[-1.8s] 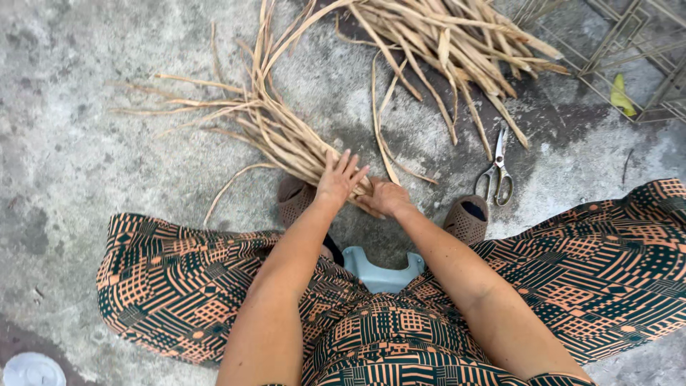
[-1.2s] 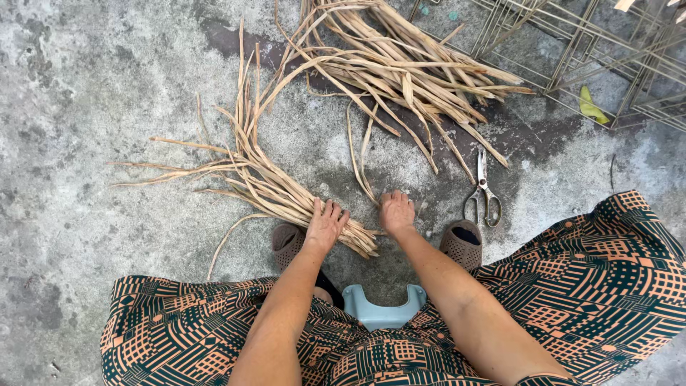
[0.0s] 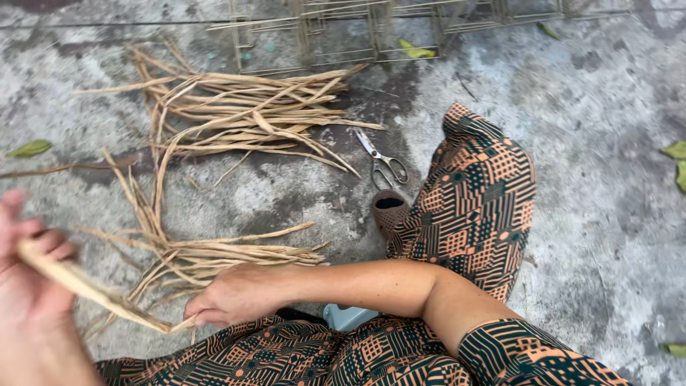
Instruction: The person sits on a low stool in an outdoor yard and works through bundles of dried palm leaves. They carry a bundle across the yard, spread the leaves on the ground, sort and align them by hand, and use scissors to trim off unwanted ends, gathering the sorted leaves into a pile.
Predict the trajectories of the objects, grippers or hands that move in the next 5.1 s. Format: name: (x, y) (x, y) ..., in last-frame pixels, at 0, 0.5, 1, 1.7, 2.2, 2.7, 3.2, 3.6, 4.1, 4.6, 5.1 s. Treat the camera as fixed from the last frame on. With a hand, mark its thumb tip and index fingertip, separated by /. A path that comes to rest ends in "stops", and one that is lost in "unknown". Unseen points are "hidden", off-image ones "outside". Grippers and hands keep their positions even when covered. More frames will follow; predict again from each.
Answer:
long dried palm leaf: (91, 287) (115, 228) (114, 233) (150, 181) (143, 183) (137, 189) (159, 255) (171, 250) (159, 243) (159, 243) hidden
left hand: (25, 223)/(43, 216) (0, 233)/(11, 219) outside/(2, 229) (116, 173)/(85, 147) (98, 175)/(75, 157) (72, 179)/(51, 163) (56, 247)/(43, 245) (199, 273)/(203, 229) (264, 267)/(280, 229) (280, 243)/(283, 214) (179, 207)/(182, 201)
right hand: (200, 324)/(195, 321) (205, 231)/(197, 228) (218, 228)/(213, 233) (218, 213)/(206, 226) (218, 217)/(215, 224) (216, 227)/(207, 235) (266, 238)/(270, 238) (288, 252)/(282, 216) (288, 255)/(285, 241) (295, 229)/(298, 224) (246, 169)/(242, 176)

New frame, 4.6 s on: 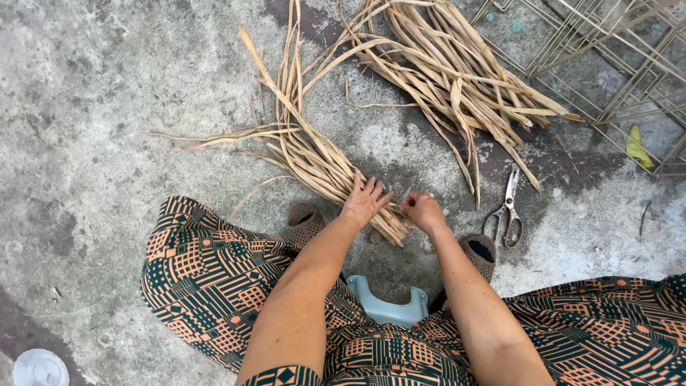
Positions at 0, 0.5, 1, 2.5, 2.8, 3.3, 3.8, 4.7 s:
pair of wide dried palm leaves: hidden (394, 140) (302, 128) (238, 105) (234, 87) (377, 160) (407, 177) (388, 140)
left hand: (377, 205)/(400, 185) (359, 120)/(364, 117) (312, 68)/(329, 52) (224, 48)/(239, 29) (240, 55)/(253, 26) (381, 185)/(390, 145) (383, 196)/(399, 187) (400, 154)/(406, 145)
right hand: (398, 205)/(403, 202) (448, 145)/(435, 145) (385, 165)/(383, 137) (317, 237)/(310, 231) (323, 235)/(317, 230) (481, 152)/(484, 122) (497, 168)/(512, 113) (499, 185)/(523, 181)

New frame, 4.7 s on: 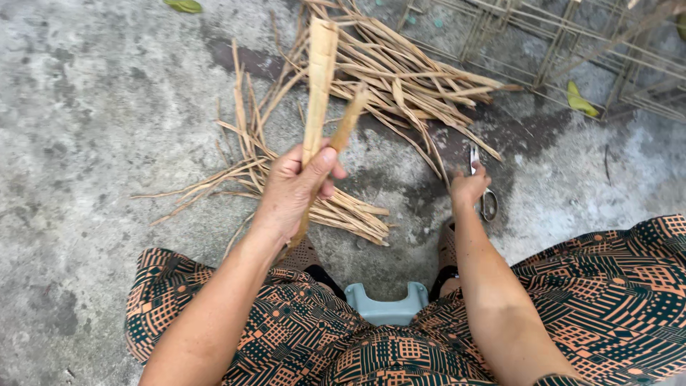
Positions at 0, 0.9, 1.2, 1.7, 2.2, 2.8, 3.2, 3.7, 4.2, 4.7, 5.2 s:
metal scissors: (478, 178) (466, 179) (466, 177) (463, 151) (405, 144) (402, 150) (404, 150) (405, 147) (403, 147) (411, 146) (460, 151)
pair of wide dried palm leaves: (317, 145) (337, 125) (339, 134) (329, 129) (339, 133) (358, 141) (361, 143) (362, 144) stops
left hand: (329, 154)/(337, 145) (352, 136)/(358, 123) (357, 140)/(367, 130) (348, 127)/(357, 120) (357, 131)/(366, 128) (378, 147)/(384, 146) (382, 152)/(388, 152) (384, 152)/(391, 152) (383, 149)/(387, 153) (387, 151)/(391, 153) (379, 150)/(400, 152)
right hand: (456, 164)/(477, 155) (467, 190)/(489, 178) (455, 193)/(479, 181) (449, 158)/(466, 150) (375, 174)/(412, 118) (372, 180)/(413, 122) (373, 181)/(412, 129) (375, 179)/(412, 130) (375, 177)/(408, 129) (383, 172)/(412, 128) (445, 151)/(467, 148)

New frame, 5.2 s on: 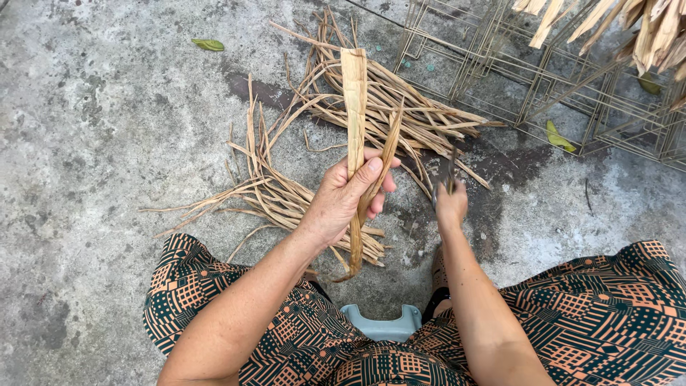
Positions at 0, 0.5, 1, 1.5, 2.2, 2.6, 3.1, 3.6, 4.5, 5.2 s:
metal scissors: (450, 178) (460, 211) stops
pair of wide dried palm leaves: (361, 161) (374, 164) (403, 198) (408, 204) (321, 203) (311, 198) hidden hidden hidden hidden
curled dried palm leaf: hidden hidden hidden hidden (400, 133) (400, 133) (397, 134) (340, 138) (345, 149) (338, 133)
thick bunch of dried palm leaves: (386, 99) (386, 99) (386, 99) (386, 99) (386, 99) (386, 99) (386, 99) (386, 99) (380, 50) (353, 96)
left hand: (375, 161)/(393, 166) (385, 174)/(405, 175) (407, 216)/(427, 218) (402, 236)/(401, 226) (307, 226)/(314, 181) (339, 239)/(368, 216) (352, 239)/(372, 221) (353, 171)/(350, 170) (353, 183)/(360, 188) (354, 149)/(362, 149)
right hand: (437, 178)/(457, 176) (447, 147)/(442, 144) (438, 170)/(445, 131) (452, 177)/(456, 170) (372, 219)/(374, 217) (374, 233)/(374, 229) (409, 170)/(418, 156) (352, 196)/(353, 189) (400, 156)/(410, 116) (383, 148)/(386, 140)

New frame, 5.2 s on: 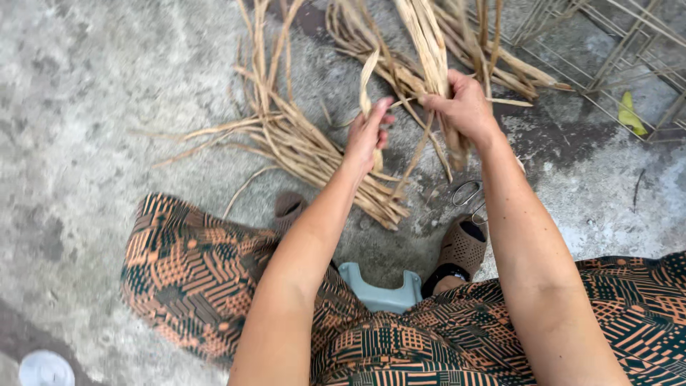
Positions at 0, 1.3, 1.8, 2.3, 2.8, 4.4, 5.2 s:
thick bunch of dried palm leaves: (429, 54) (393, 116) (331, 78) (357, 71) (371, 69) (269, 142) (298, 132)
left hand: (386, 97)/(394, 95) (431, 103)/(426, 101) (370, 40)/(358, 13) (421, 86)/(399, 54) (429, 100)/(424, 92) (178, 43)/(168, 44) (350, 192)/(379, 158)
right hand: (422, 99)/(427, 89) (403, 123)/(408, 101) (478, 111)/(432, 108) (484, 103)/(432, 95) (472, 107)/(432, 90) (373, 187)/(369, 165) (365, 204)/(371, 162)

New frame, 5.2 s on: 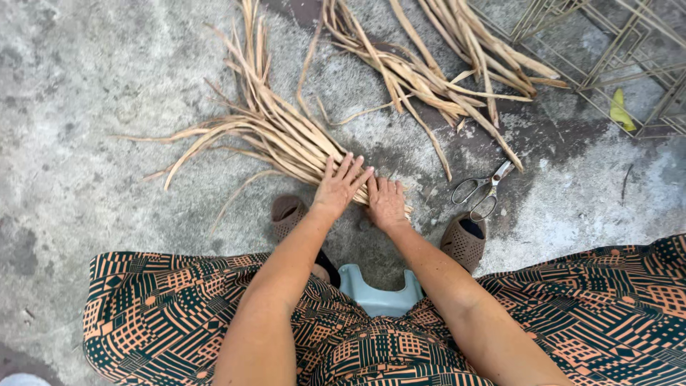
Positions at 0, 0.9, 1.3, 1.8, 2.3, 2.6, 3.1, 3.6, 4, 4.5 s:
thick bunch of dried palm leaves: (295, 134) (311, 139) stops
narrow dried palm leaf: (373, 56) (353, 54) (328, 138) hidden hidden hidden hidden hidden hidden hidden
slender pale dried palm leaf: (416, 118) (416, 118) (416, 118) (409, 105) (373, 96) (362, 122) (213, 29) (304, 27) (255, 34) (204, 29)
small bunch of dried palm leaves: (413, 77) (413, 77) (413, 77) (413, 77) (413, 77) (413, 77) (407, 74) (401, 67) (376, 43) (394, 52)
left hand: (347, 193)/(376, 159) (350, 185)/(374, 157) (362, 194)/(391, 172) (359, 193)/(391, 171) (392, 191)/(413, 151) (369, 133)/(390, 122) outside (310, 93)/(337, 42) (259, 52)/outside (233, 23)/(251, 16)
right hand: (361, 204)/(368, 162) (389, 130)/(385, 121) (394, 197)/(389, 196) (435, 167)/(450, 151) (399, 157)/(399, 157) (445, 129)/(454, 117) (459, 138)/(464, 133) (429, 109)/(443, 64) (404, 112)/(407, 101) (390, 113)/(395, 101)

